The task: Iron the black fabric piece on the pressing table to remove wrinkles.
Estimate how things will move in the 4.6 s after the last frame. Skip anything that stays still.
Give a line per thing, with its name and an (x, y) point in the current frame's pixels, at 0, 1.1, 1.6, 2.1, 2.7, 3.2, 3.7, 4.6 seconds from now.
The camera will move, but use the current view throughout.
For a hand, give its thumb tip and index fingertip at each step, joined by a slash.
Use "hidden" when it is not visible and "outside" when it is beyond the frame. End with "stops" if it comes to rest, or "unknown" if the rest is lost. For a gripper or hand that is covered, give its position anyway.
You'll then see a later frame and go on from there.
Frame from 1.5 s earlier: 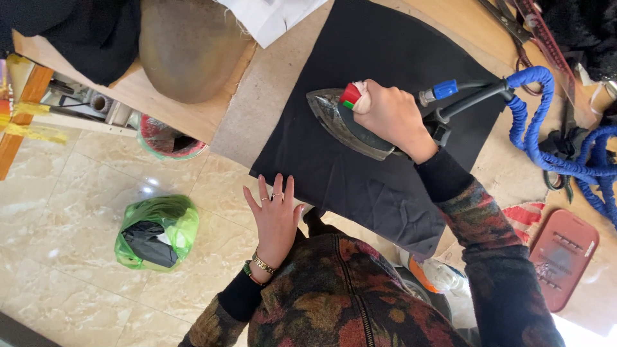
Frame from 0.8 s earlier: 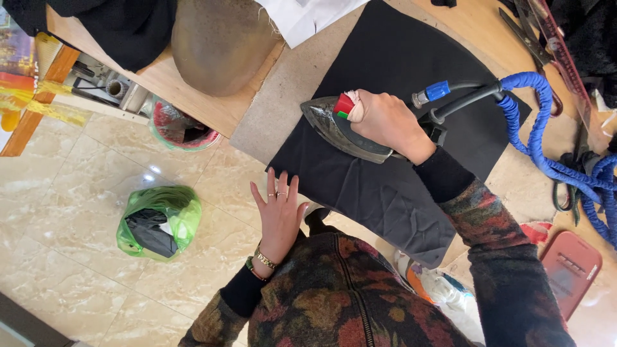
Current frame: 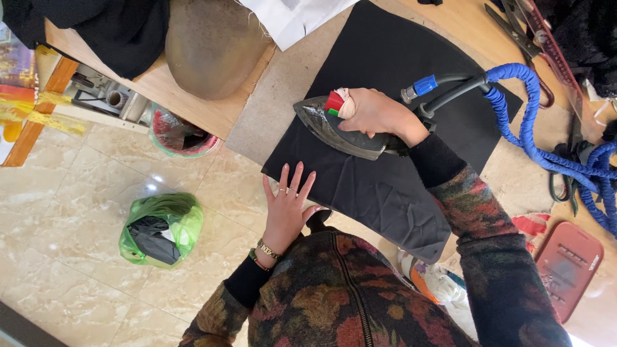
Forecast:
steam iron with red handle and blue hose: (359, 124) (363, 116) (364, 139) (358, 144) (358, 144) (356, 143) (355, 135) (345, 137)
right hand: (342, 128)/(343, 116) (352, 111)/(356, 98) (349, 144)/(355, 135) (345, 144)/(347, 139) (341, 141)/(350, 119) (341, 141)/(350, 118) (339, 131)/(345, 107) (333, 141)/(329, 128)

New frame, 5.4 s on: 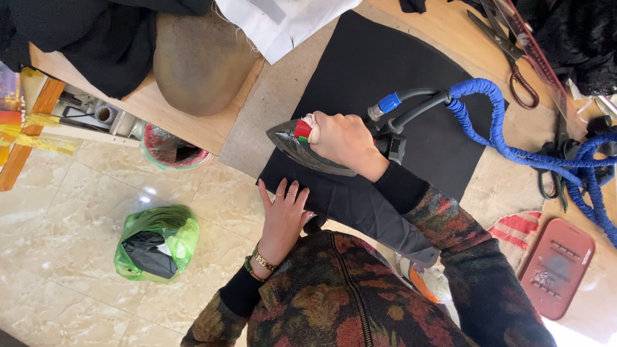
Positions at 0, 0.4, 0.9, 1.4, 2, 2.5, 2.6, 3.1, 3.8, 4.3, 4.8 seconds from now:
steam iron with red handle and blue hose: (332, 145) (331, 140) (338, 139) (386, 151) (374, 149) (374, 139) (373, 134) (378, 121) (369, 135) (354, 136) (361, 133)
left hand: (311, 213)/(306, 192) (309, 215)/(306, 192) (308, 213)/(306, 190) (310, 212)/(305, 190) (357, 225)/(361, 210) (359, 232)/(357, 222) (362, 234)/(357, 227) (338, 196)/(338, 187) (332, 210)/(315, 205) (371, 238)/(375, 221) (366, 239)/(375, 222)
right hand: (317, 143)/(316, 125) (315, 138)/(320, 116) (327, 136)/(325, 121) (378, 152)/(377, 143) (358, 147)/(362, 134) (355, 137)/(357, 121) (359, 133)/(361, 116) (365, 115)/(370, 104) (351, 135)/(354, 124) (325, 139)/(339, 117) (336, 131)/(349, 120)

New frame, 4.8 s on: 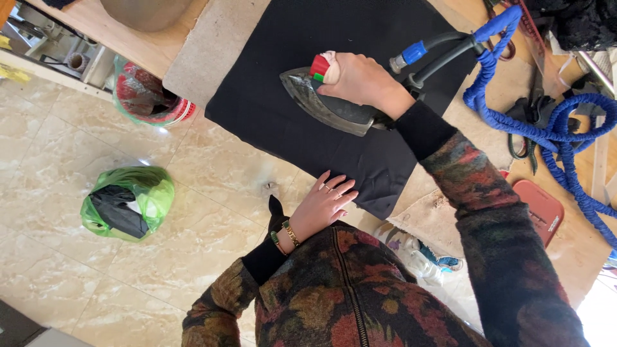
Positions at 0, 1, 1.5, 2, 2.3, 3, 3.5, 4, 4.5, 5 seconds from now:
steam iron with red handle and blue hose: (344, 94) (396, 148) (398, 152) (396, 153) (398, 155) (395, 158) (392, 156) (392, 147) (392, 137) (396, 157)
left hand: (346, 210)/(356, 193) (343, 211)/(356, 194) (350, 213)/(357, 204) (357, 215)/(366, 207) (356, 219)/(362, 208) (356, 218)/(360, 208) stops
right hand: (319, 91)/(333, 80) (374, 146)/(381, 128) (374, 155)/(382, 137) (381, 155)/(388, 134) (381, 158)/(386, 136) (382, 158)/(388, 139) (376, 154)/(387, 135) (377, 139)/(394, 121) (378, 131)/(386, 119) (385, 152)/(389, 150)

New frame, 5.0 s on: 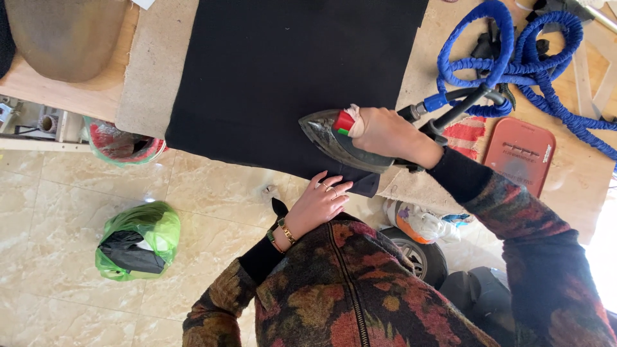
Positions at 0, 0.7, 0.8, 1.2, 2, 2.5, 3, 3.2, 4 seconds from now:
steam iron with red handle and blue hose: (364, 140) (377, 159) (377, 158) (377, 159) (366, 148) (333, 132) (330, 132) (330, 132) (353, 136)
left hand: (344, 207)/(345, 197) (341, 201)/(339, 199) (343, 200)/(339, 199) (345, 202)/(339, 198) (342, 205)/(338, 199) (343, 208)/(338, 198) (338, 197)/(334, 191) (338, 198)/(334, 191) (307, 179)/(291, 159)
right hand: (352, 139)/(357, 134) (365, 151)/(377, 139) (367, 152)/(377, 140) (365, 152)/(376, 137) (353, 148)/(357, 126) (315, 128)/(321, 113) (314, 125)/(320, 110) (314, 125)/(320, 110) (340, 128)/(348, 118)

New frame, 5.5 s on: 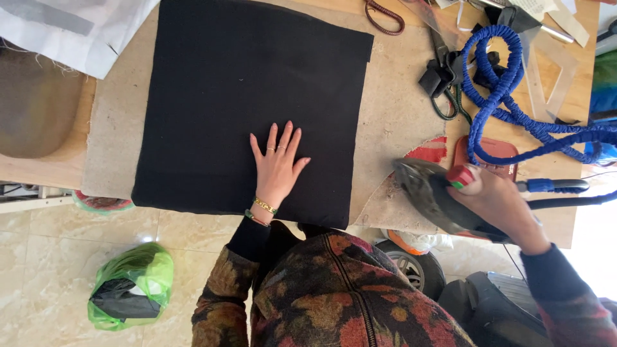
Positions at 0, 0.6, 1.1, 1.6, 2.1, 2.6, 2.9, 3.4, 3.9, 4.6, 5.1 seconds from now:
steam iron with red handle and blue hose: (465, 198) (331, 123) (308, 111) (296, 108) (292, 105) (301, 106) (309, 109) (315, 119) (399, 168) (504, 194) (503, 163)
left hand: (309, 158)/(299, 129) (252, 142)/(231, 115) (265, 150)/(251, 119) (264, 150)/(251, 117) (263, 150)/(250, 116) (262, 152)/(248, 120) (264, 153)/(248, 121) (266, 155)/(250, 125) (265, 154)/(247, 124) (230, 125)/(200, 99) (198, 62)/(174, 48)
right hand: (451, 191)/(464, 191) (324, 130)/(333, 109) (310, 137)/(329, 132) (308, 133)/(318, 120) (303, 127)/(317, 116) (310, 125)/(324, 114) (313, 123)/(327, 108) (315, 128)/(328, 117) (400, 182)/(405, 164) (500, 195)/(516, 197) (419, 124)/(433, 104)

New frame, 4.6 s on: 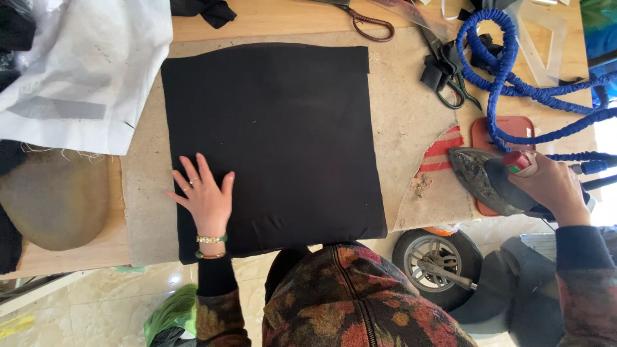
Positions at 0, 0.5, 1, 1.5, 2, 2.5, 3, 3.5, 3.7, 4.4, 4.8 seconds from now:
steam iron with red handle and blue hose: (516, 181) (505, 158) stops
black fabric piece: (274, 148) (274, 148) (285, 138) (294, 133) (315, 171) (314, 175) (294, 163) (279, 85) (278, 65) (277, 78) (273, 77)
left hand: (231, 173)/(197, 155) (185, 119)/(159, 112) (189, 74)/(180, 75) (208, 57)/(199, 75) (287, 191)/(309, 178) (296, 226)/(314, 216) (175, 168)/(181, 163) outside outside (262, 152)/(249, 125) (257, 187)/(239, 164)
right hand: (510, 175)/(526, 173) (414, 128)/(423, 105) (383, 101)/(387, 91) (385, 102)/(388, 94) (376, 106)/(394, 83) (393, 113)/(420, 75) (437, 81)/(436, 83) outside outside (342, 140)/(341, 118) (374, 181)/(377, 161)

